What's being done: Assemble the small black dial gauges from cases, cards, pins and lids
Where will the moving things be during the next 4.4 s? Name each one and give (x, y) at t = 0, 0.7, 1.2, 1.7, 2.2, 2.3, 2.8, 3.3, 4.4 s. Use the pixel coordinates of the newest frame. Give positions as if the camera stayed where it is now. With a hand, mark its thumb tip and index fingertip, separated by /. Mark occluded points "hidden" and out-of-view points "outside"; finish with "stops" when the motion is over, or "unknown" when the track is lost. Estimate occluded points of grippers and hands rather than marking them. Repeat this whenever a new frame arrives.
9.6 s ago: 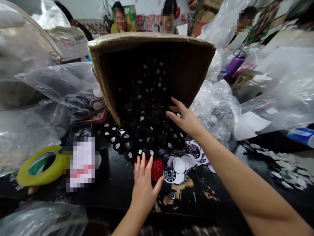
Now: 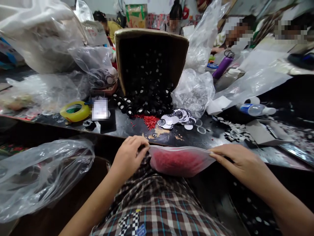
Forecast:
zip bag of red pins: (180, 161) (162, 155) (185, 164) (181, 168) (176, 165) (169, 162) (152, 152) (153, 148) (152, 153)
handful of red pins: hidden hidden hidden hidden (165, 160) (162, 157) (153, 127) (139, 107) (137, 120)
left hand: (150, 147)/(151, 146) (198, 163)/(203, 157) (161, 171)/(163, 171) (170, 186)/(171, 185) (156, 166)/(160, 167) (151, 160)/(155, 162) (139, 136)/(145, 134) (136, 143)/(142, 136) (122, 139)/(125, 144)
right hand: (211, 155)/(207, 152) (209, 159)/(203, 158) (222, 168)/(215, 164) unknown

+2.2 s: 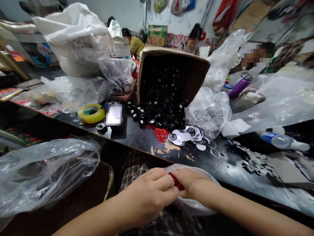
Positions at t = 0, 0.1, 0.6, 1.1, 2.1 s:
zip bag of red pins: (191, 193) (185, 189) (166, 173) (169, 169) (165, 172)
handful of red pins: (176, 182) (175, 178) (169, 145) (155, 120) (152, 133)
left hand: (172, 193)/(176, 194) (167, 184)/(171, 187) (153, 151)/(160, 150) (150, 158)/(157, 153) (135, 151)/(136, 156)
right hand: (176, 192)/(167, 179) (173, 185)/(163, 174) (169, 152)/(161, 143) (152, 124)/(151, 120) (191, 161)/(184, 156)

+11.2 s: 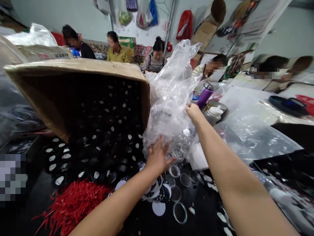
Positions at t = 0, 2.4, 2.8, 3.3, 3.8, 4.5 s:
plastic bag of clear lids: (170, 125) (158, 154) stops
black round gauge case: hidden (62, 183) (54, 225) (76, 203) (80, 225) outside
round printed dial card: hidden (108, 206) (112, 204) (109, 214) (109, 218) outside
left hand: (175, 158)/(170, 140) (63, 184)/(60, 177) (46, 231)/(56, 214) (77, 204)/(82, 191) (69, 222)/(88, 203) outside/(101, 215)
right hand: (182, 101)/(183, 102) (138, 216)/(134, 208) (112, 205)/(117, 192) (111, 213)/(112, 210) (110, 215)/(116, 200) (95, 229)/(94, 228)

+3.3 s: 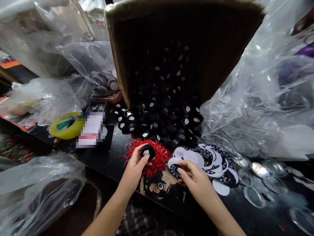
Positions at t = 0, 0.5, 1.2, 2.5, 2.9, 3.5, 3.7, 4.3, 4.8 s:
black round gauge case: (147, 153) (161, 168) (168, 179) hidden hidden (160, 190) (145, 187) (146, 187) (140, 180)
round printed dial card: (176, 168) (180, 171) (170, 179) hidden hidden (159, 190) (144, 187) (146, 186) (140, 180)
empty open brown cardboard box: (81, 213) (81, 213) (81, 213) outside outside (74, 229) stops
left hand: (149, 153)/(149, 145) (155, 163)/(160, 155) (170, 179)/(172, 166) (88, 184)/(89, 183) unknown
right hand: (178, 168)/(175, 166) (182, 168)/(180, 159) (175, 175)/(171, 174) unknown

